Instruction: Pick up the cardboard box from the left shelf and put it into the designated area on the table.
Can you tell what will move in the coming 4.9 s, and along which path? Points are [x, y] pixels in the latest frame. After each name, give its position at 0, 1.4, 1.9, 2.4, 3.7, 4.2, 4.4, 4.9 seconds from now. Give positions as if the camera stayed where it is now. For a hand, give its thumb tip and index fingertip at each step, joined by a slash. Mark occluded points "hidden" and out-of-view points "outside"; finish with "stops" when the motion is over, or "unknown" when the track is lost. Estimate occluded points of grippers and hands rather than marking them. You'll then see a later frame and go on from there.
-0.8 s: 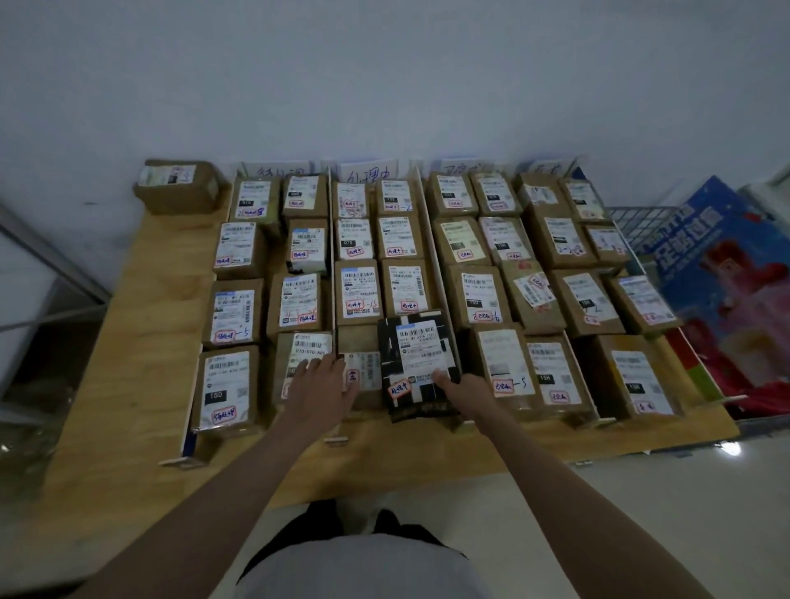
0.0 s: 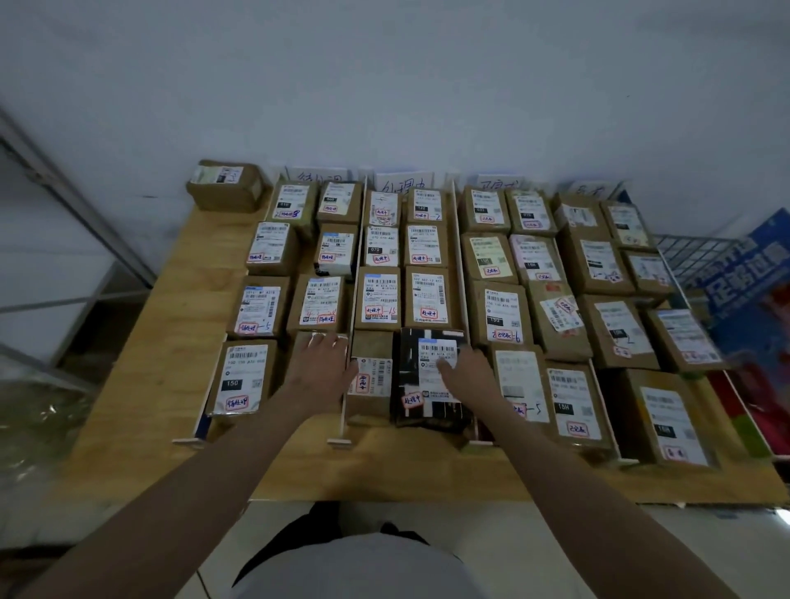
brown cardboard box labeled 4-1-3: [226, 185] [226, 185] [224, 182] [219, 207] [264, 181] [363, 271] [415, 303] [542, 310]
left hand: [356, 358]/[344, 342] [144, 203]/[142, 198] [187, 186]/[185, 180] [189, 192]/[187, 191] [166, 200]/[169, 187] [259, 275]/[264, 252] [304, 313]/[309, 281] [452, 308]/[444, 282]
right hand: [439, 359]/[455, 354] [216, 199]/[229, 192] [228, 186]/[233, 173] [215, 195]/[233, 187] [231, 171]/[263, 195] [339, 281]/[376, 301] [399, 321]/[422, 341] [559, 326]/[565, 347]

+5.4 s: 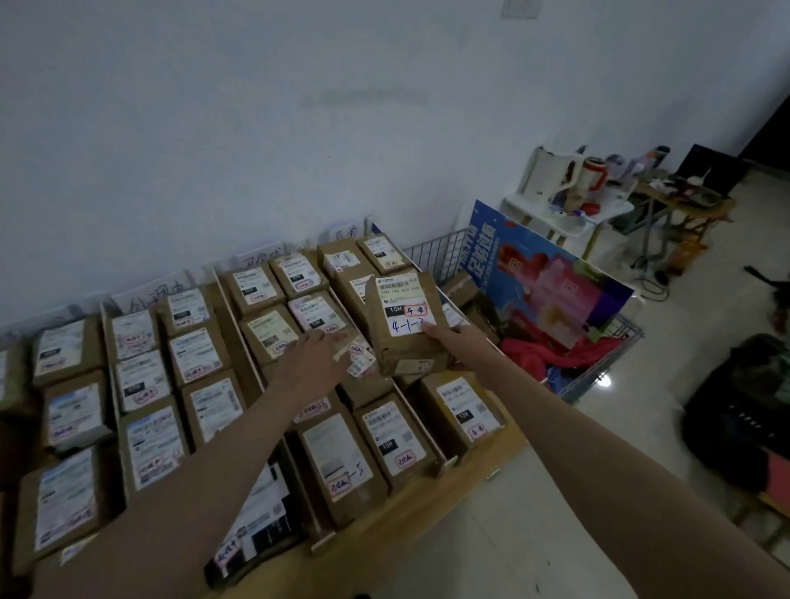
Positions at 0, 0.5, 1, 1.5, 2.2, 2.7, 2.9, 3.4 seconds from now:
brown cardboard box labeled 4-1-3: [407, 322] [475, 310] [533, 341] [535, 355] [502, 359] [497, 362] stops
left hand: [347, 353]/[337, 336] [417, 348]/[396, 343] [485, 391]/[456, 376] [487, 418]/[451, 389] [484, 418]/[450, 386] [488, 426]/[448, 386] [484, 420]/[448, 382] [484, 418]/[438, 381]
right hand: [422, 324]/[432, 335] [483, 314]/[486, 321] [535, 342]/[538, 350] [537, 355]/[539, 363] [505, 359]/[511, 359] [506, 377]/[509, 362] [506, 378]/[507, 363] [513, 374]/[508, 363]

